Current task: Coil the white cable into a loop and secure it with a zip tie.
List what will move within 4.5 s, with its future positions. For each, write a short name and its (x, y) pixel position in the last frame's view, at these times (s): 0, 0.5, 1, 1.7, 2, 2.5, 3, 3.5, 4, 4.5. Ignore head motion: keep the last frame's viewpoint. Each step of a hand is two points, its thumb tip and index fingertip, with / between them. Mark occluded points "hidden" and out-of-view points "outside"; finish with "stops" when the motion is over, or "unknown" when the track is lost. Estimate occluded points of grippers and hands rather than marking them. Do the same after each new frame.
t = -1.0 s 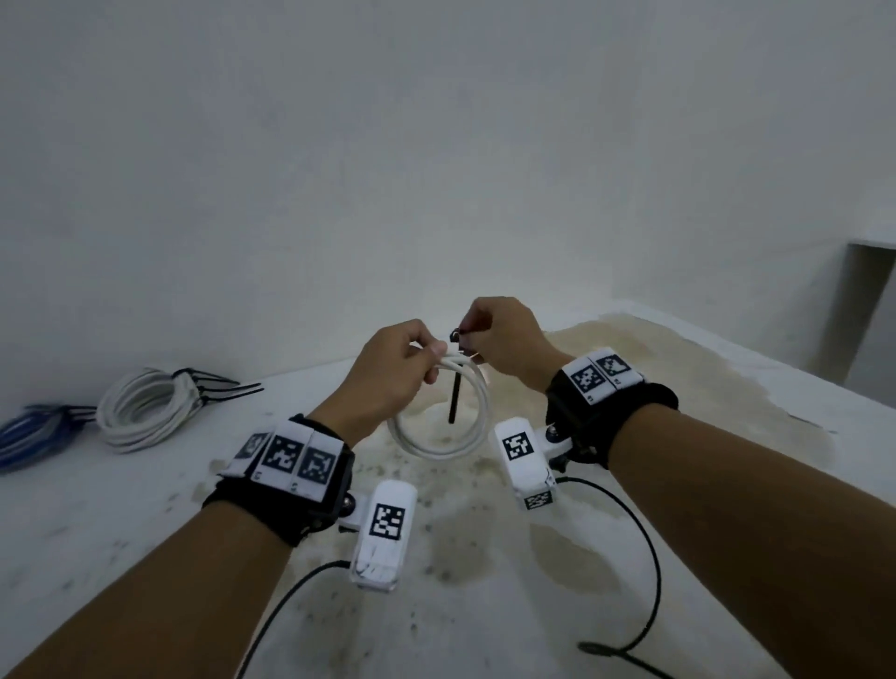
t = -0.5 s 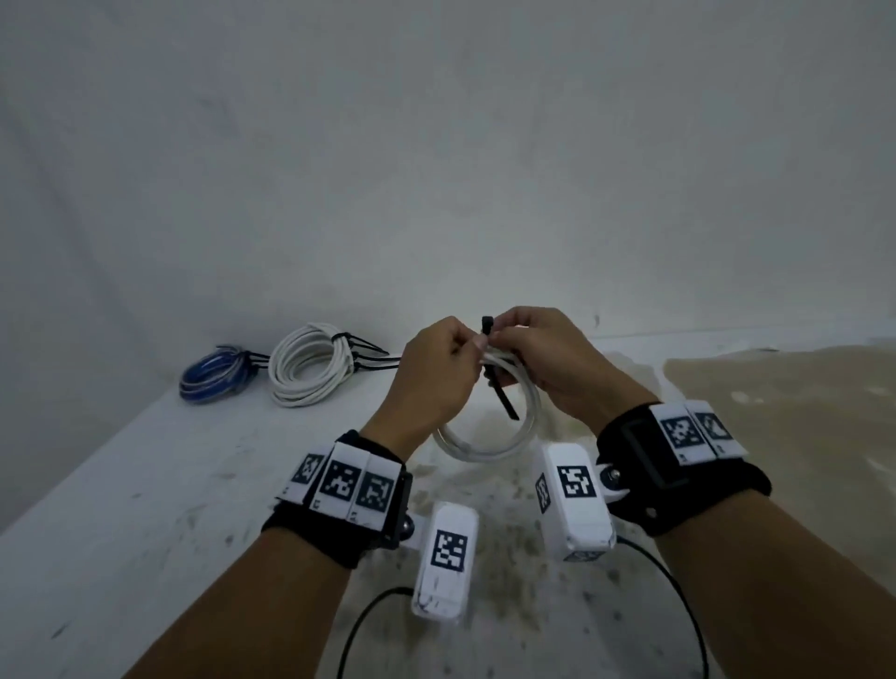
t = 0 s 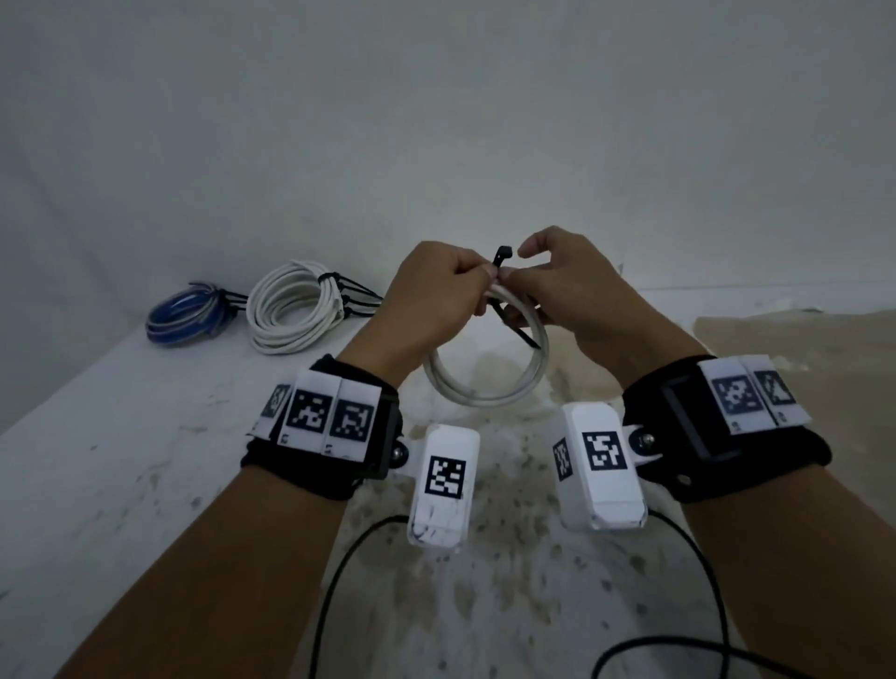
small white cable coil: (486, 350) (469, 327) (474, 338) (467, 353) (469, 354) (492, 346) (502, 354) (520, 357) (537, 356) (533, 361)
black zip tie: (503, 297) (476, 242) (472, 260) (485, 273) (498, 275) (514, 265) (540, 268) (538, 266) (558, 245) (557, 275)
left hand: (485, 262)/(497, 292) (459, 245)/(469, 271) (458, 264)/(481, 269) (471, 270)/(486, 300) (482, 267)/(499, 293) (498, 249)/(519, 281) (525, 264)/(542, 290) (515, 262)/(526, 298) (537, 252)/(527, 304) (545, 270)/(536, 315)
right hand: (496, 266)/(514, 254) (462, 232)/(460, 240) (487, 236)/(474, 239) (495, 253)/(496, 232) (499, 252)/(491, 245) (508, 206)/(527, 245) (543, 227)/(539, 239) (540, 202)/(535, 253) (550, 204)/(565, 242) (546, 250)/(565, 275)

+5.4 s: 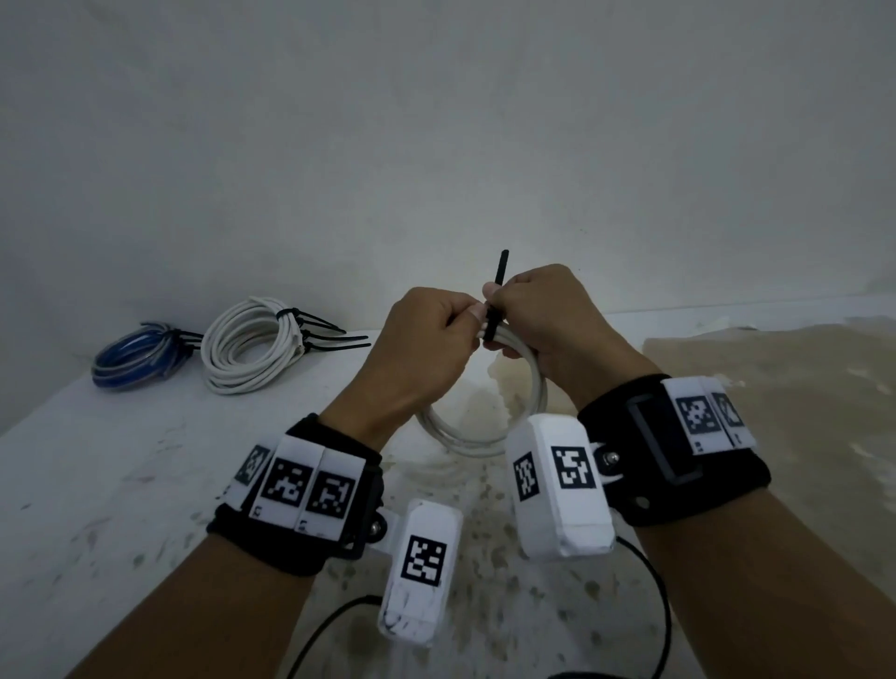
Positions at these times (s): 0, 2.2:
small white cable coil: (483, 391) (233, 340)
black zip tie: (496, 301) (263, 292)
left hand: (481, 300)/(488, 337) (190, 370)/(201, 386)
right hand: (486, 287)/(489, 314) (271, 303)/(264, 312)

